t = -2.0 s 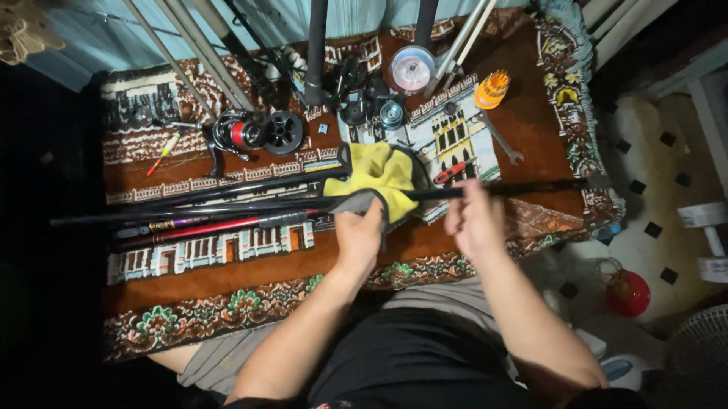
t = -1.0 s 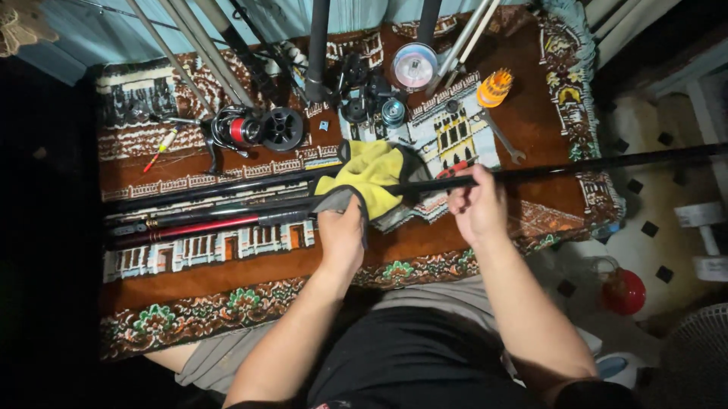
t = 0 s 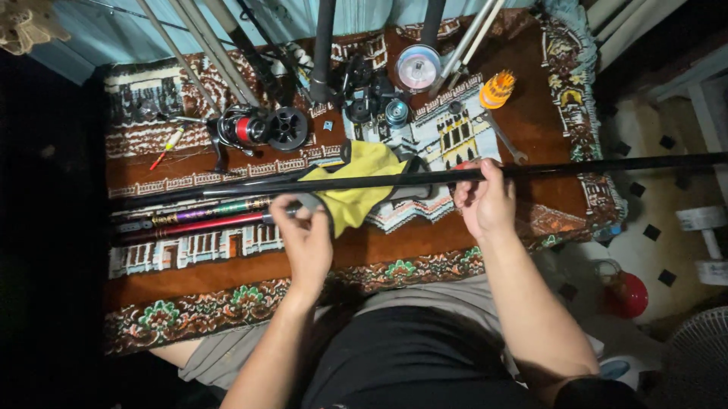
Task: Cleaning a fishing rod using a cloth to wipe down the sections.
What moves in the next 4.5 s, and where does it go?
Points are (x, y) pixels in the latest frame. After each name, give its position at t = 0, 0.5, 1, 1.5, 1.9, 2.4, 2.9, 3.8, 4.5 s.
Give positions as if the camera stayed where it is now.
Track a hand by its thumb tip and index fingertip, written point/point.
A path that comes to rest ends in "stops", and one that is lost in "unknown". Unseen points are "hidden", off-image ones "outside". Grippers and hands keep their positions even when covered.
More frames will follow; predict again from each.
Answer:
black telescopic fishing rod: (472, 174) (499, 176) (520, 173) (554, 174) (531, 159) (542, 173) (541, 179) (543, 182) (529, 196)
left hand: (318, 212)/(293, 194) (369, 219)/(361, 192) (346, 212)/(290, 186) (381, 220)/(363, 191) (378, 207)/(359, 179) (377, 206)/(349, 177) (353, 195)/(335, 203) (358, 200)/(352, 198) (347, 186)/(355, 178)
right hand: (486, 160)/(468, 168) (475, 163)/(456, 174) (471, 160)/(458, 169) (443, 169)/(433, 177) (412, 164)/(408, 174) (434, 170)/(424, 174) (446, 169)/(434, 174) (447, 167)/(435, 170) (424, 184)/(415, 183)

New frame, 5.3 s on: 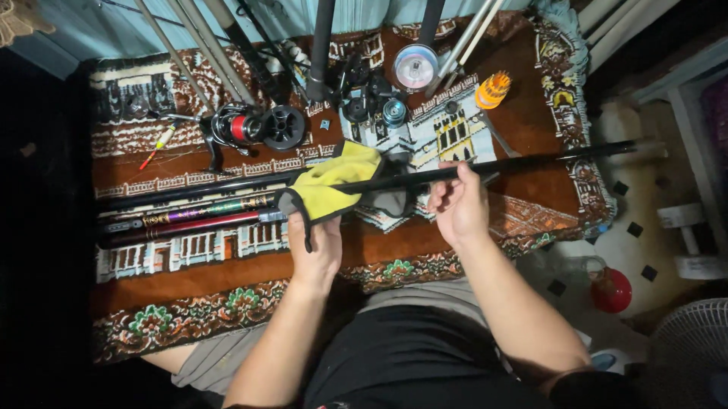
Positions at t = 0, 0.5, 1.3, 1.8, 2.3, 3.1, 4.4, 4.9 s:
black telescopic fishing rod: (483, 168) (418, 194) (316, 194) (291, 198) (269, 188) (223, 203) (239, 183) (224, 220)
yellow and grey cloth: (339, 185) (350, 183) (357, 180) (355, 179) (355, 180) (382, 187) (366, 182) (377, 188)
left hand: (314, 183)/(326, 176) (339, 184)/(348, 175) (371, 181)/(375, 191) (367, 176)/(376, 190) (364, 196)/(366, 206) (425, 207)/(413, 197) (370, 199)/(370, 194) (419, 208)/(413, 199)
right hand: (464, 164)/(442, 164) (461, 179)/(437, 171) (444, 170)/(424, 174) (453, 164)/(440, 173) (450, 168)/(440, 178) (423, 186)/(418, 197) (462, 175)/(461, 174) (439, 187)/(434, 185)

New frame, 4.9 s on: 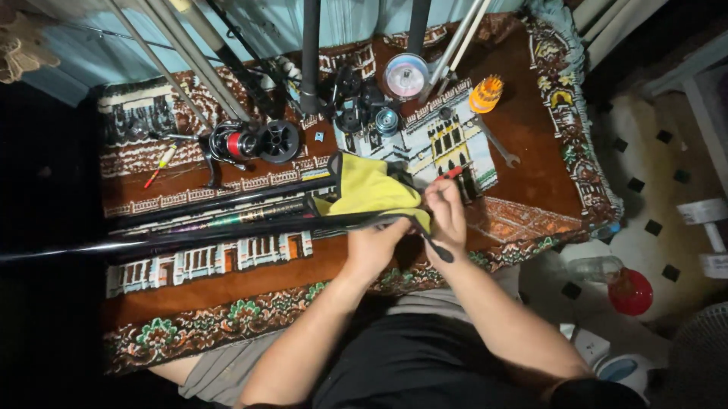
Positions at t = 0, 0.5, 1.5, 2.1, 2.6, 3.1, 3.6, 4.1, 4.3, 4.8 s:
black telescopic fishing rod: (222, 233) (271, 198) (303, 222) (382, 202) (405, 187) (483, 180) (495, 178) (504, 178) (521, 173) (516, 172)
yellow and grey cloth: (371, 195) (356, 187) (368, 193) (358, 192) (346, 189) (346, 194) (343, 196) (352, 197) (348, 201) (329, 208)
left hand: (414, 213)/(408, 205) (375, 191)/(370, 184) (387, 201)/(388, 200) (370, 193)/(371, 195) (350, 179)/(345, 175) (349, 186)/(348, 176) (363, 191)/(358, 181) (386, 203)/(385, 195) (382, 233)/(381, 212) (331, 279)/(337, 274)
right hand: (434, 191)/(430, 189) (466, 172)/(466, 168) (430, 186)/(421, 192) (409, 187)/(402, 190) (474, 160)/(461, 167) (453, 175)/(441, 178) (441, 175)/(434, 173) (442, 176)/(431, 181) (459, 169)/(447, 171) (467, 162)/(453, 165)

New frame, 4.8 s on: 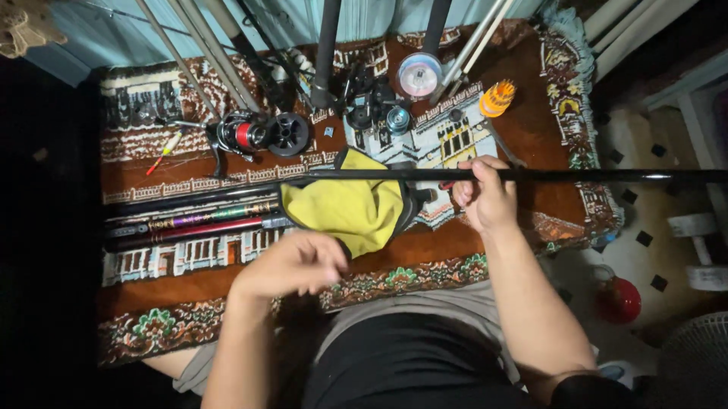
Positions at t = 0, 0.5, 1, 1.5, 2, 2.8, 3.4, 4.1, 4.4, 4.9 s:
black telescopic fishing rod: (523, 175) (523, 176) (545, 181) (546, 185) (547, 176) (527, 182) (497, 180) (499, 183) (506, 180) (512, 181)
yellow and grey cloth: (347, 206) (347, 206) (347, 206) (347, 206) (347, 206) (347, 206) (347, 206) (347, 206) (347, 206) (361, 196)
left hand: (338, 273)/(343, 269) (363, 189)/(360, 187) (350, 183)/(361, 171) (365, 187)/(376, 175) (375, 187)/(375, 178) (354, 189)/(357, 189) (344, 192)/(353, 183) (341, 199)/(350, 188) (336, 195)/(339, 182) (393, 208)/(381, 195)
right hand: (475, 163)/(461, 166) (452, 168)/(440, 169) (450, 170)/(440, 171) (427, 174)/(423, 178) (446, 169)/(434, 172) (424, 176)/(412, 177) (446, 169)/(413, 202) (367, 201)/(363, 192) (386, 188)/(386, 187) (394, 190)/(394, 189)

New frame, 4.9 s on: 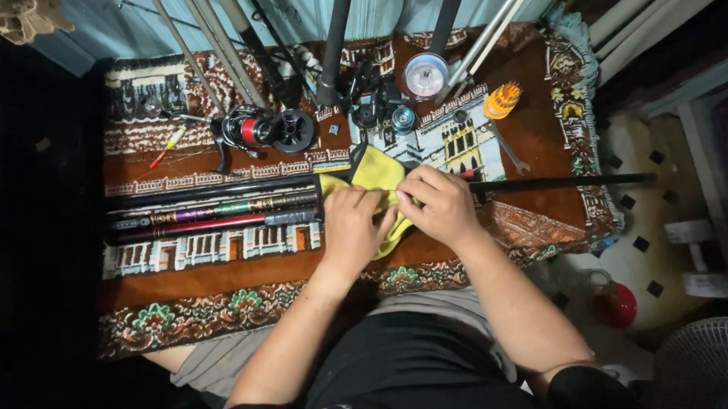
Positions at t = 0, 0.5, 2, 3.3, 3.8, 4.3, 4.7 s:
black telescopic fishing rod: (518, 184) (516, 185) (516, 197) (508, 193) stops
yellow and grey cloth: (370, 195) (375, 206) (357, 189) (347, 195) (357, 196) (354, 198) (349, 196)
left hand: (397, 209)/(385, 195) (364, 190)/(369, 195) (352, 194)/(352, 195) (334, 193)/(333, 196) (365, 195)/(360, 189) (349, 197)/(350, 195) (333, 197)/(333, 198)
right hand: (398, 191)/(398, 189) (395, 191)/(395, 192) (376, 203)/(376, 205) (384, 193)/(385, 194) (380, 197)/(376, 195) stops

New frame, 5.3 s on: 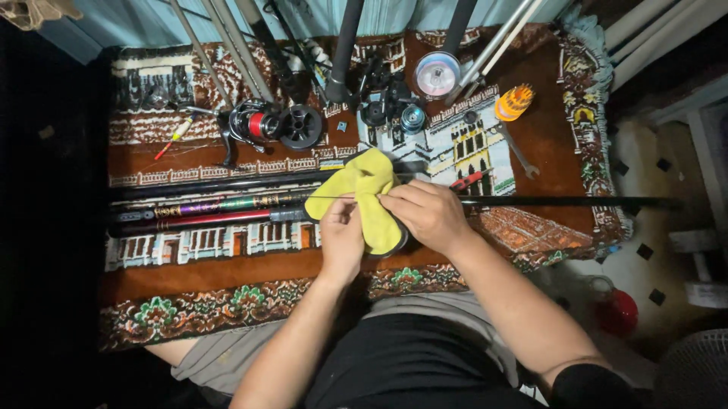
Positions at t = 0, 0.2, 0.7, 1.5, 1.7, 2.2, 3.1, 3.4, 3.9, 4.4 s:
black telescopic fishing rod: (512, 201) (516, 200) (521, 200) (526, 200) (526, 202) (522, 203) (517, 208) (517, 206) (527, 208) (524, 209)
yellow and grey cloth: (362, 198) (354, 193) (355, 193) (364, 198) (364, 198) (368, 200) (359, 193) (347, 193) (339, 191) (356, 204)
left hand: (365, 197)/(364, 197) (326, 192)/(324, 194) (336, 190)/(334, 194) (373, 208)/(374, 202) (374, 208)/(375, 201) (378, 206)/(381, 201) (340, 197)/(341, 199) (309, 197)/(314, 197) (304, 196)/(309, 198) (348, 210)/(348, 210)
right hand: (385, 202)/(379, 200) (396, 199)/(388, 196) (394, 197)/(387, 196) (390, 195)/(388, 195) (386, 197)/(385, 199) (384, 199)/(383, 200) (392, 203)/(385, 205) (394, 202)/(384, 201) (396, 206)/(385, 202) (392, 216)/(384, 213)

